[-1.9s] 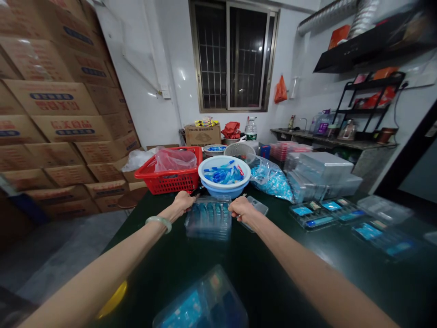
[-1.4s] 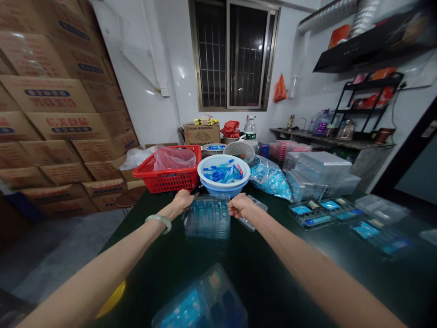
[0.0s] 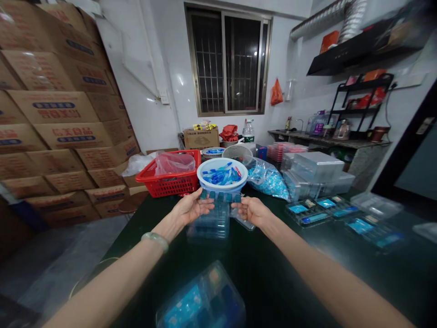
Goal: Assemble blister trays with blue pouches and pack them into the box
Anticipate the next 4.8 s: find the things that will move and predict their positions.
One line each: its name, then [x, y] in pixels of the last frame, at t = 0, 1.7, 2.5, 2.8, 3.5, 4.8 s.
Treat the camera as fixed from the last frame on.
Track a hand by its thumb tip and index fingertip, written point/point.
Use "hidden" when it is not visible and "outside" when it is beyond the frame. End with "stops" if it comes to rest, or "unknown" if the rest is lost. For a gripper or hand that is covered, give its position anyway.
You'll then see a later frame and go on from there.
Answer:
clear blister tray with teal pieces: [220, 204] [312, 244] [310, 270] [306, 289] [329, 299] [329, 299]
small dark teal piece: hidden hidden [385, 280] outside [317, 307] hidden
left hand: [204, 189]/[209, 194] [312, 245]/[318, 250] [307, 261]/[308, 265] [306, 273]/[298, 274] [340, 322]/[343, 309] [211, 204]/[215, 199]

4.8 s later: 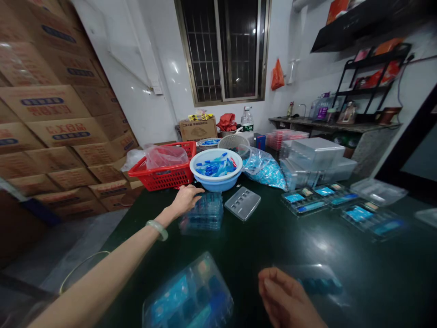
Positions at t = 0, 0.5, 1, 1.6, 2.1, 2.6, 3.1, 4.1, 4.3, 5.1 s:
clear blister tray with teal pieces: [315, 287] [315, 287] [315, 287] [315, 287] [315, 287] [315, 287] [315, 287] [315, 287] [309, 284] [381, 273]
clear blister tray with teal pieces: [204, 207] [204, 207] [204, 207] [204, 207] [204, 207] [206, 209] [203, 209] [226, 210] [274, 238] [294, 288]
left hand: [202, 197]/[206, 192] [201, 195]/[206, 194] [201, 194]/[205, 194] [200, 198]/[203, 203] [203, 197]/[204, 202] [203, 223]/[210, 193] [207, 207]/[207, 192] [214, 216]/[231, 197] [245, 240]/[265, 219] [292, 309]/[288, 267]
right hand: [263, 278]/[259, 280] [254, 262]/[249, 265] [217, 221]/[211, 206] [217, 220]/[212, 209] [216, 223]/[211, 211] [223, 213]/[221, 201] [223, 217]/[218, 206] [266, 261]/[259, 238] outside/[293, 296] [365, 295]/[354, 276]

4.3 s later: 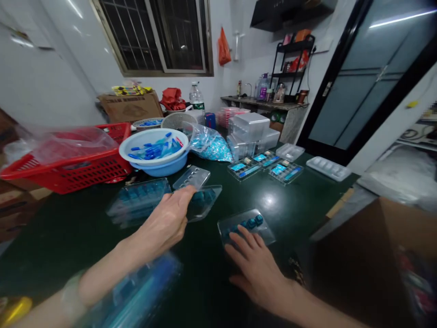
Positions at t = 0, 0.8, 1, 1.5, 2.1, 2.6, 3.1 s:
clear blister tray with teal pieces: [246, 230] [284, 205] stops
clear blister tray with teal pieces: [200, 202] [224, 236] [221, 238] [207, 243] [201, 257] [201, 257] [202, 248]
small dark teal piece: hidden hidden hidden [221, 232] [215, 225] [227, 235] [222, 232]
left hand: [179, 213]/[197, 189] [225, 251]/[225, 223] [211, 227]/[215, 216] [195, 235]/[199, 227] [216, 218]/[213, 220] [211, 216]/[213, 213] [131, 251]/[131, 246]
right hand: [233, 267]/[226, 242] [271, 222]/[266, 212] [252, 228]/[245, 222] [228, 242]/[223, 241] [218, 233]/[213, 224] [229, 221]/[222, 215] [222, 230]/[221, 230]

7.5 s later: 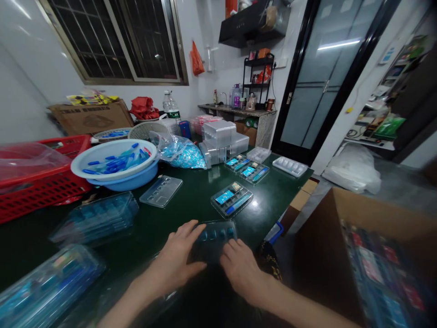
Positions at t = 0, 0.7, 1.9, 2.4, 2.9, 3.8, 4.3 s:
clear blister tray with teal pieces: [216, 239] [171, 262] [227, 195] [230, 190] [230, 191] [241, 191] [202, 197]
blister tray filled with blue pouches: [231, 200] [231, 200] [231, 200] [231, 200] [231, 200] [241, 195] [204, 200]
left hand: [200, 262]/[206, 227] [163, 268]/[161, 246] [211, 201]/[207, 194] [222, 186]/[218, 189] unknown
right hand: [229, 264]/[225, 265] [193, 292]/[189, 307] [245, 188]/[241, 187] [239, 177]/[239, 176] [241, 179]/[241, 181] [256, 200]/[255, 192] [256, 192]/[254, 186]

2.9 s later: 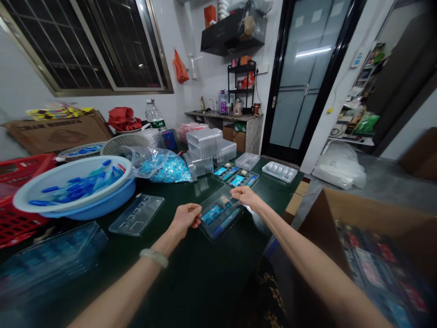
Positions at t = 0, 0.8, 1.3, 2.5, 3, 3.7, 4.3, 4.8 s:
clear blister tray with teal pieces: [218, 208] [227, 207] [183, 221] [182, 234] stops
clear blister tray with teal pieces: [56, 257] [56, 257] [56, 257] [56, 257] [56, 268] [52, 263] [60, 265] [61, 262]
blister tray filled with blue pouches: [221, 217] [228, 212] [185, 225] [181, 237] stops
blister tray filled with blue pouches: [242, 179] [242, 179] [242, 179] hidden [220, 238] stops
right hand: [230, 192]/[230, 194] [247, 217]/[246, 207] [247, 207]/[244, 199] unknown

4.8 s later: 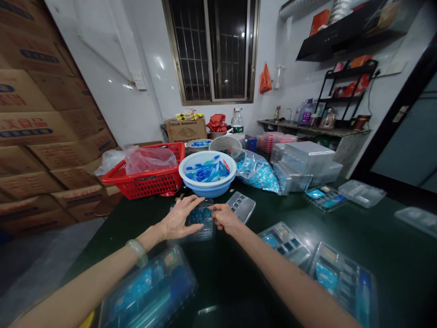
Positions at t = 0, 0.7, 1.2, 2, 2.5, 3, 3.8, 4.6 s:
clear blister tray with teal pieces: [198, 218] [198, 212] [194, 192] [276, 241] [299, 272] [272, 260] [323, 281] [334, 267]
left hand: [202, 227]/[206, 201] [203, 229]/[211, 197] [204, 210]/[211, 177] [283, 266]/[272, 208] [284, 253]/[288, 261] [274, 252]/[274, 247] [332, 271]/[321, 259] [324, 265]/[334, 269]
right hand: [210, 216]/[206, 209] [203, 214]/[206, 213] [205, 220]/[207, 211] [322, 256]/[315, 251] [373, 315]/[352, 298] outside/[391, 325] [396, 312]/[374, 295] [389, 276]/[368, 265]

